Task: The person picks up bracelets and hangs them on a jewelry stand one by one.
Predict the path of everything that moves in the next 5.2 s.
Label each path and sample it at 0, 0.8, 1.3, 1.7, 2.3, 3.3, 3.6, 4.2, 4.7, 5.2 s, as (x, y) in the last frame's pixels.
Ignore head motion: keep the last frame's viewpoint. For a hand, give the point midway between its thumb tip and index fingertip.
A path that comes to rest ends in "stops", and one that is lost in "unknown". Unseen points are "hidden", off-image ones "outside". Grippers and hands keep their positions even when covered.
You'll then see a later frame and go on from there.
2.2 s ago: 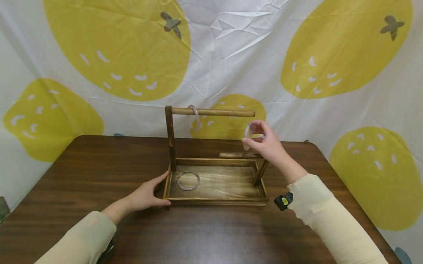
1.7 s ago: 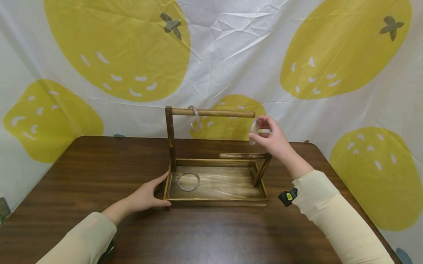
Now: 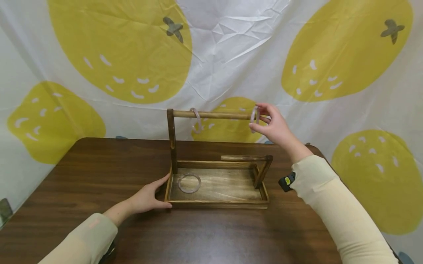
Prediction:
translucent pale pink bangle: (254, 119) (248, 115) (243, 114) (239, 113) (230, 113) (219, 116) (215, 117) (210, 118) stops
right hand: (253, 115) (246, 111) (241, 111) (238, 111) (230, 112) (220, 114) (217, 114) (213, 115) (212, 118) (210, 120)

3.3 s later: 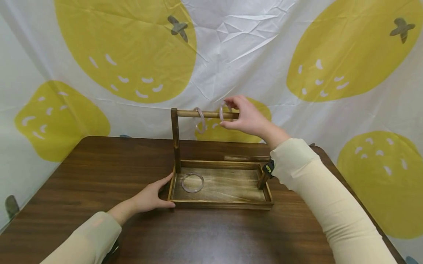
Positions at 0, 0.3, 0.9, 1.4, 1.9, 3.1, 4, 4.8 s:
translucent pale pink bangle: (223, 116) (219, 116) (214, 117) (213, 119) stops
right hand: (224, 114) (221, 114) (216, 115) (216, 118) (214, 120) (219, 112) (228, 130) (218, 149)

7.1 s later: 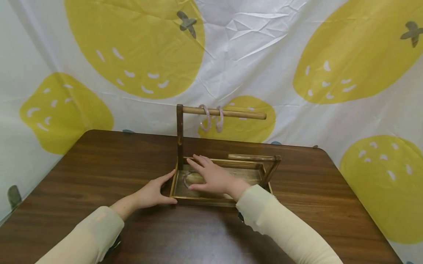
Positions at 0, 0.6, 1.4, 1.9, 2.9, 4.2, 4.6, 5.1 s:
translucent pale pink bangle: (194, 180) (194, 180) (193, 181) (193, 181) (194, 180) (201, 178) (201, 174) (203, 169)

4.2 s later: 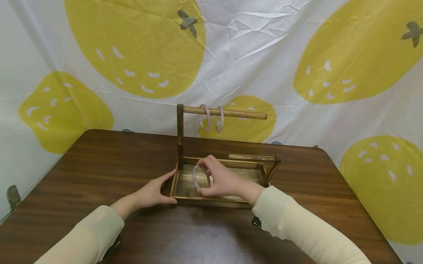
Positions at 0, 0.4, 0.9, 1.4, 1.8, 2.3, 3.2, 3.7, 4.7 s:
translucent pale pink bangle: (201, 178) (202, 174) (204, 170) (211, 163) (217, 159) (224, 155) (241, 148) (252, 142) (266, 134)
right hand: (200, 174) (201, 170) (204, 166) (211, 161) (218, 155) (224, 152) (240, 144) (251, 138) (265, 130)

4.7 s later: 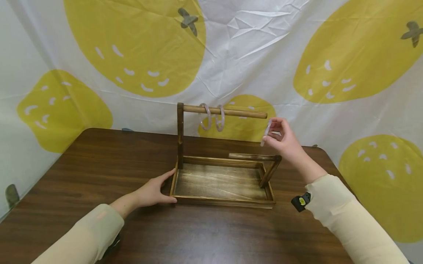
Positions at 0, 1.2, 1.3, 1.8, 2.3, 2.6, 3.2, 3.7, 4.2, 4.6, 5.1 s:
translucent pale pink bangle: (266, 133) (269, 123) (268, 122) (268, 118) (265, 115) (262, 113) (254, 110) (248, 111) (243, 112) (240, 114) (238, 115)
right hand: (265, 129) (269, 118) (268, 118) (266, 115) (262, 112) (260, 110) (251, 108) (246, 109) (241, 110) (239, 111) (237, 113)

